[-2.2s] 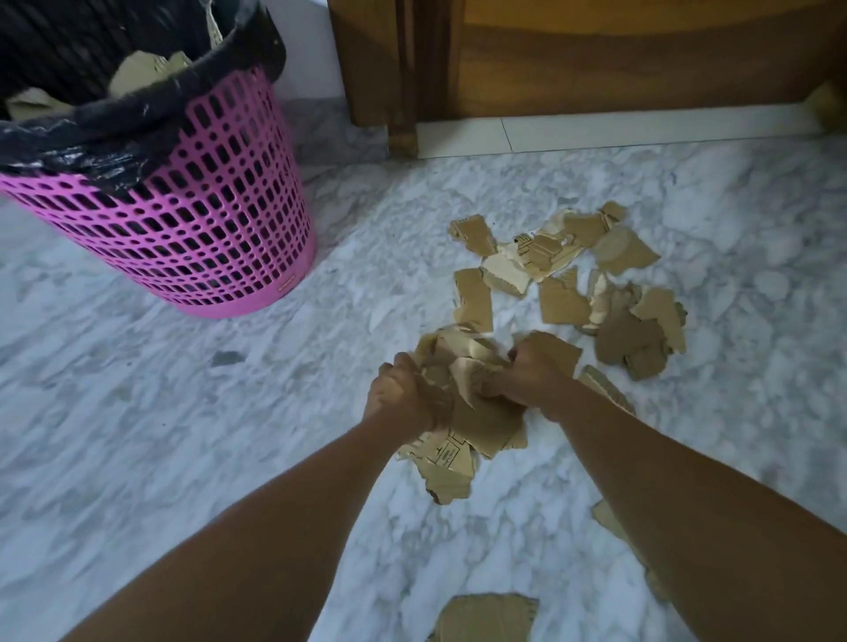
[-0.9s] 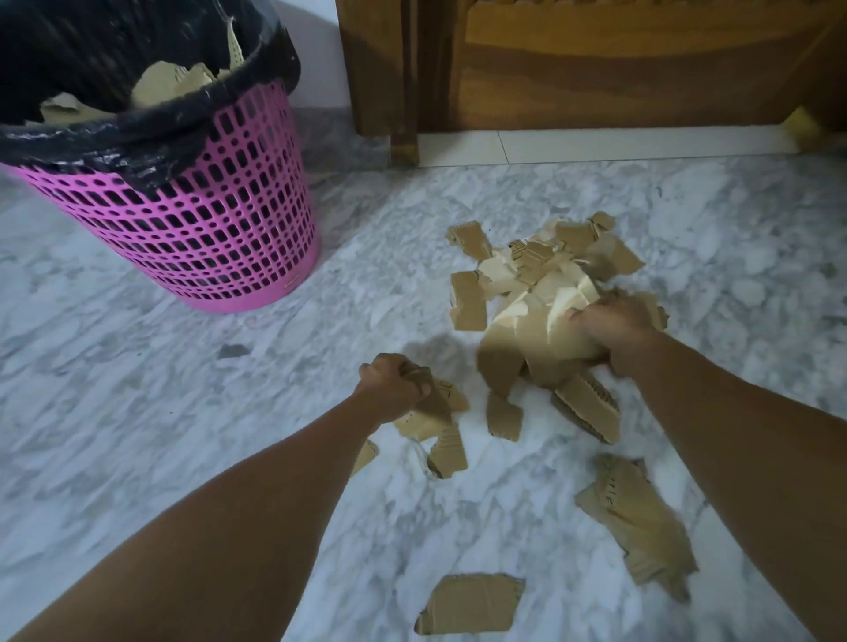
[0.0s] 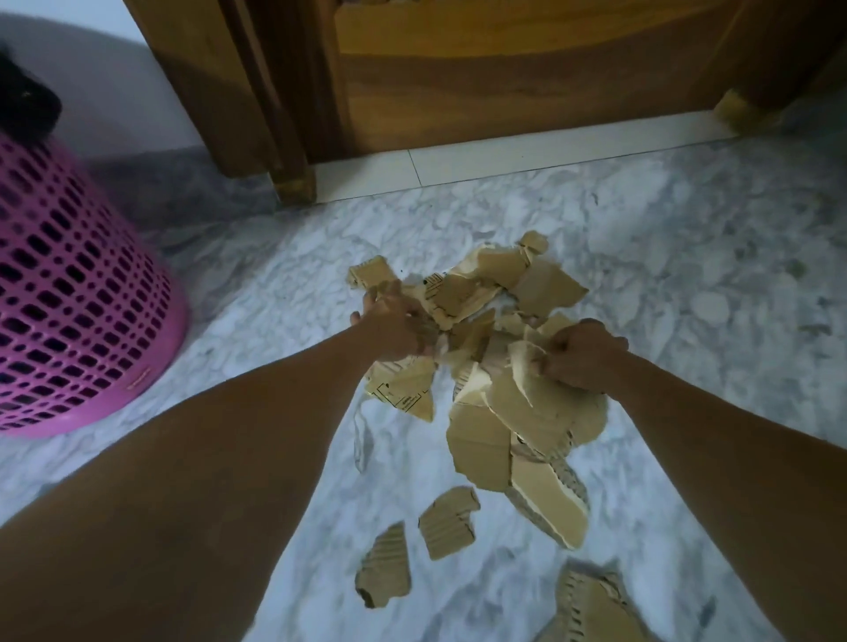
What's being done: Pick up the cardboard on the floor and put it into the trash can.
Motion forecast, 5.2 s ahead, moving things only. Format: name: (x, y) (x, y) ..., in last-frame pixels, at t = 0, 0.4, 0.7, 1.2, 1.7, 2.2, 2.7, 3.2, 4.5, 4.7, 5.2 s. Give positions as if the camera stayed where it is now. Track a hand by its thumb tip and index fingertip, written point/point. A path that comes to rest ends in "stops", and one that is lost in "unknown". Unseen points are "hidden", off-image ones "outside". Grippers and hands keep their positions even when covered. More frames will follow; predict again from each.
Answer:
bunch of cardboard scraps with white label: (404, 371) (419, 332) (409, 330) (374, 354) (241, 404) outside outside outside hidden hidden hidden
large bunch of cardboard scraps: (529, 397) (523, 385) (523, 389) (508, 397) (435, 395) outside outside outside hidden hidden hidden
small bunch of brown cardboard scraps: hidden hidden hidden hidden hidden (349, 363) (349, 363) (349, 363) (344, 343) (347, 336) (354, 344)
small bunch of corrugated cardboard scraps: hidden hidden hidden hidden hidden (316, 334) hidden hidden (478, 299) (475, 295) (449, 343)
left hand: (425, 348)/(423, 316) (444, 330)/(445, 250) (436, 335)/(410, 286) (394, 381)/(361, 353) (234, 405)/(238, 377) outside outside outside (406, 436)/(382, 320) (409, 417)/(385, 312) (409, 407)/(378, 327)
right hand: (527, 359)/(546, 349) (515, 358)/(539, 338) (514, 361)/(538, 340) (498, 392)/(526, 340) (422, 393)/(456, 352) outside outside outside (493, 342)/(508, 248) (486, 335)/(490, 233) (482, 390)/(438, 309)

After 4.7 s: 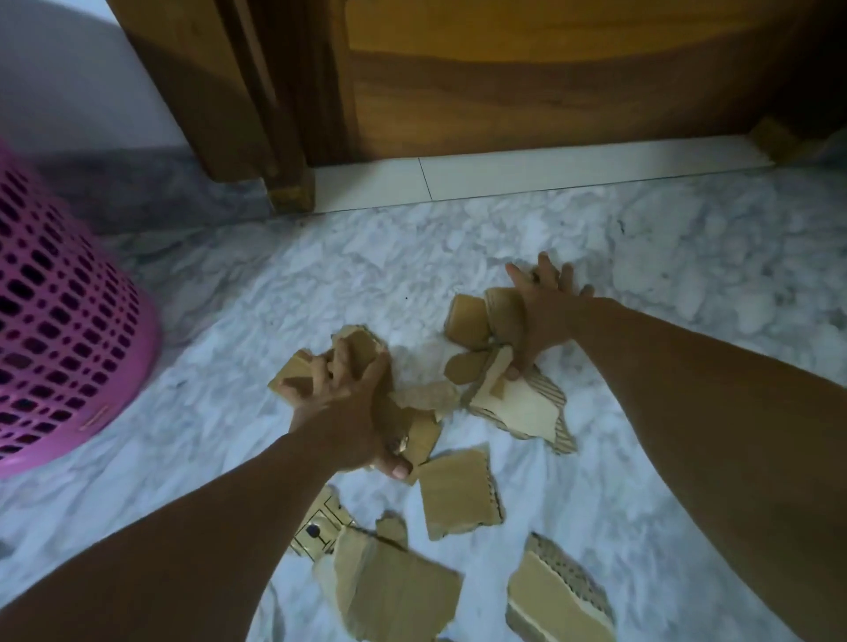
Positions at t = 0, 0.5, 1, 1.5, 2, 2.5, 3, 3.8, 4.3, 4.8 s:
small bunch of brown cardboard scraps: (341, 373) (349, 384) (360, 409) (369, 411) (373, 429) (341, 440) (53, 218) outside outside hidden
small bunch of corrugated cardboard scraps: (487, 328) (456, 384) (444, 434) (430, 448) (426, 459) (421, 471) (250, 249) outside outside hidden
left hand: (408, 476)/(386, 348) (409, 467)/(377, 366) (360, 488)/(339, 347) (363, 482)/(387, 396) (355, 489)/(384, 384) (338, 465)/(320, 433) (52, 226)/(79, 139) outside unknown
right hand: (500, 380)/(507, 261) (494, 449)/(446, 346) (450, 476)/(448, 368) (450, 504)/(422, 413) (443, 508)/(417, 413) (445, 497)/(424, 436) (294, 270)/(305, 228) outside outside (319, 548)/(370, 488)

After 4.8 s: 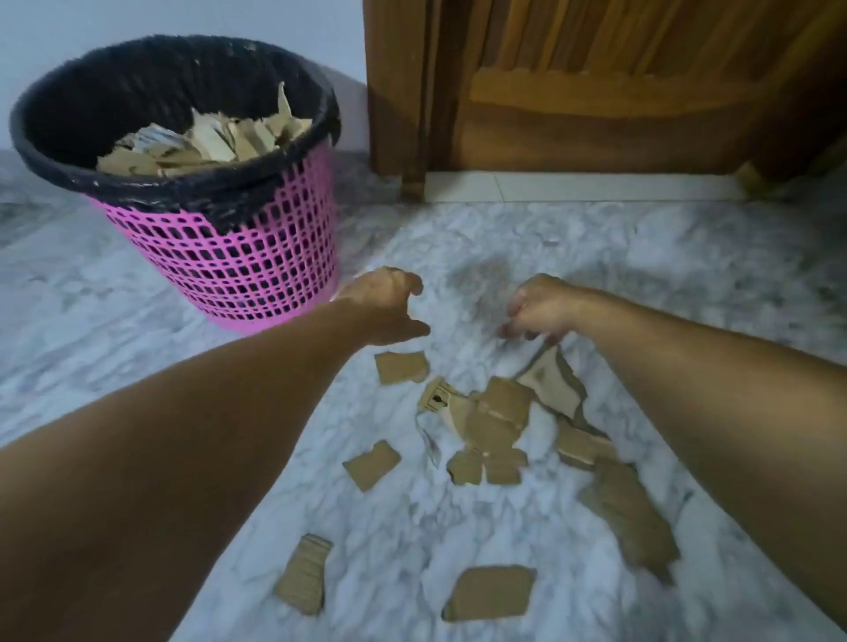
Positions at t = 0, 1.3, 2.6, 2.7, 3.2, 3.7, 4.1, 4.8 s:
stack of flat cardboard scraps: (483, 417) (496, 415) (505, 463) (503, 472) (499, 466) (477, 455) (481, 457) (379, 226)
pale triangular cardboard scraps: (553, 384) (567, 443) (666, 424) (697, 414) (625, 510) (615, 509) (593, 489) (511, 258)
left hand: (431, 324)/(417, 284) (504, 449)/(498, 393) (526, 498)/(508, 454) (520, 505)/(508, 464) (512, 495)/(508, 451) (495, 486)/(469, 407) (496, 481)/(487, 433) (384, 242)/(388, 200)
right hand: (496, 335)/(510, 322) (576, 458)/(576, 423) (676, 432)/(684, 427) (702, 423)/(714, 422) (631, 515)/(632, 476) (610, 550)/(631, 468) (590, 526)/(602, 478) (502, 267)/(511, 233)

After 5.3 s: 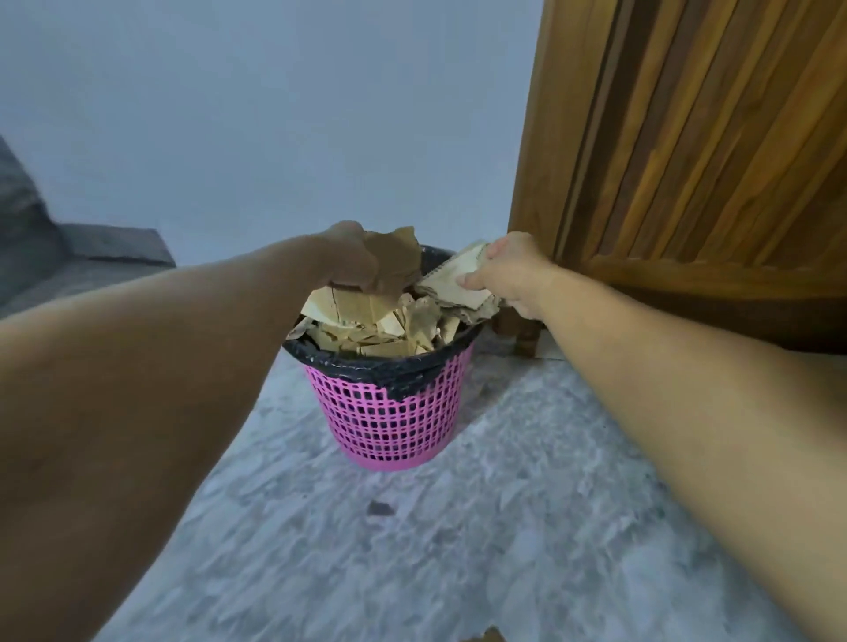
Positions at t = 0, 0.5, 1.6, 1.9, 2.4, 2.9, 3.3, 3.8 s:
stack of flat cardboard scraps: (368, 281) (369, 326) hidden hidden hidden hidden hidden hidden
pale triangular cardboard scraps: (461, 282) (422, 314) hidden hidden hidden hidden hidden hidden
handful of small flat cardboard pieces: hidden hidden outside outside outside (514, 634) outside outside
left hand: (374, 289)/(368, 258) (394, 300)/(361, 275) outside outside outside outside/(494, 616) outside/(475, 626) outside/(482, 641)
right hand: (455, 280)/(484, 252) (491, 316)/(483, 305) outside outside outside outside outside outside

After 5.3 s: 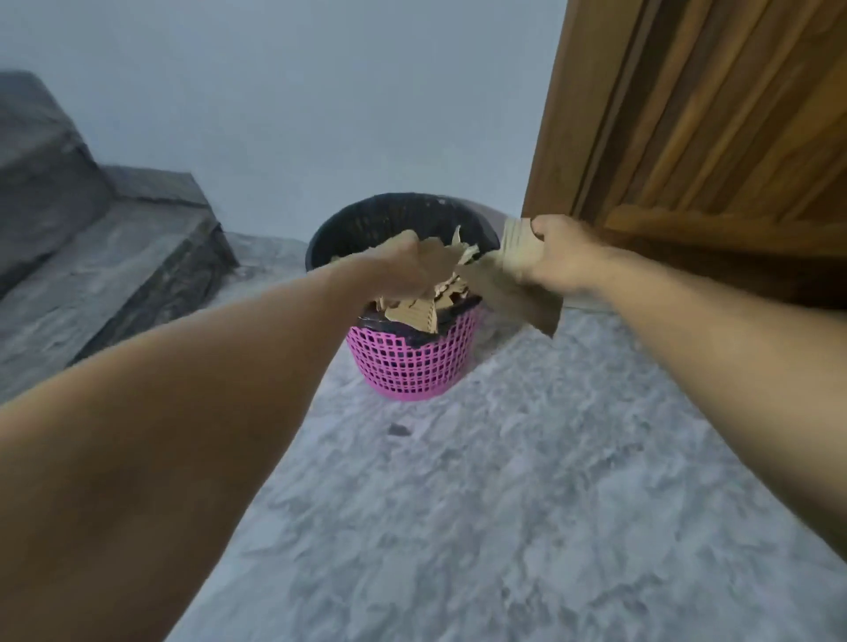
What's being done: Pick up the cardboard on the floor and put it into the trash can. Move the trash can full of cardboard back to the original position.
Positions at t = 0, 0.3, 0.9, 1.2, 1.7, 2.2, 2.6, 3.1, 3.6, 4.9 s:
pink trash can with black liner: (408, 298) (408, 298) (408, 298) (408, 298) (408, 298) (408, 298) (405, 309) (415, 304) (474, 292) outside
handful of small flat cardboard pieces: (430, 269) (364, 235) (381, 265) hidden hidden hidden hidden hidden hidden hidden
ragged corrugated cardboard pieces: (516, 278) (443, 259) (429, 268) hidden hidden hidden hidden hidden hidden hidden
left hand: (438, 278)/(423, 269) (365, 253)/(351, 233) (388, 295)/(362, 270) (380, 318)/(371, 295) (375, 330)/(377, 288) (377, 311)/(365, 252) (337, 255)/(323, 226) (310, 242)/(315, 239) (347, 199)/(354, 183) unknown
right hand: (511, 278)/(519, 249) (439, 245)/(458, 228) (417, 309)/(427, 278) (428, 326)/(417, 298) (430, 328)/(416, 298) (464, 268)/(459, 251) (481, 280)/(497, 263) (507, 255)/(526, 252) (634, 239)/(683, 237) unknown

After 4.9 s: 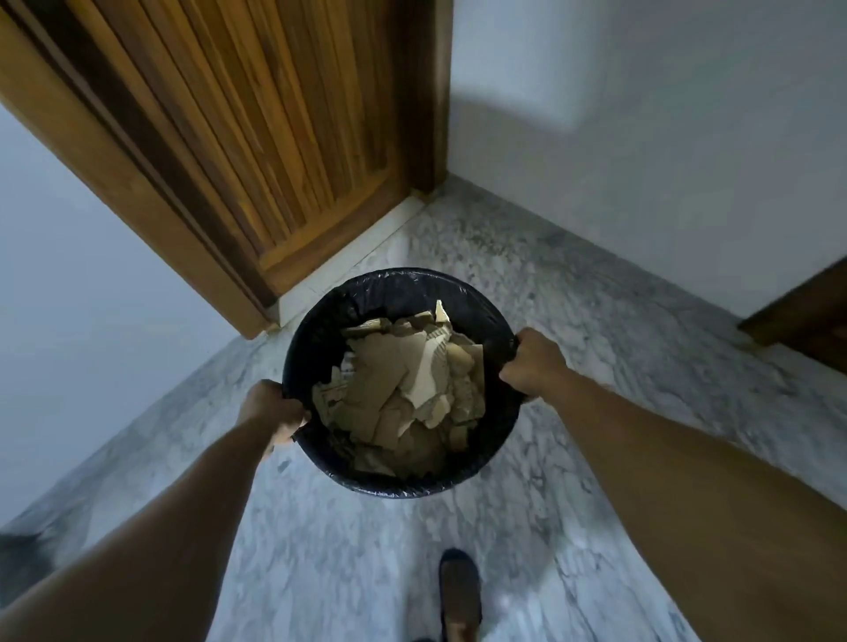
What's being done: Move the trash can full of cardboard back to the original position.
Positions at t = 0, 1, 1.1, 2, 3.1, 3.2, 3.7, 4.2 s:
pink trash can with black liner: (402, 383) outside outside hidden hidden hidden hidden hidden
left hand: (296, 420)/(296, 411) outside outside unknown
right hand: (505, 372)/(512, 352) outside outside unknown

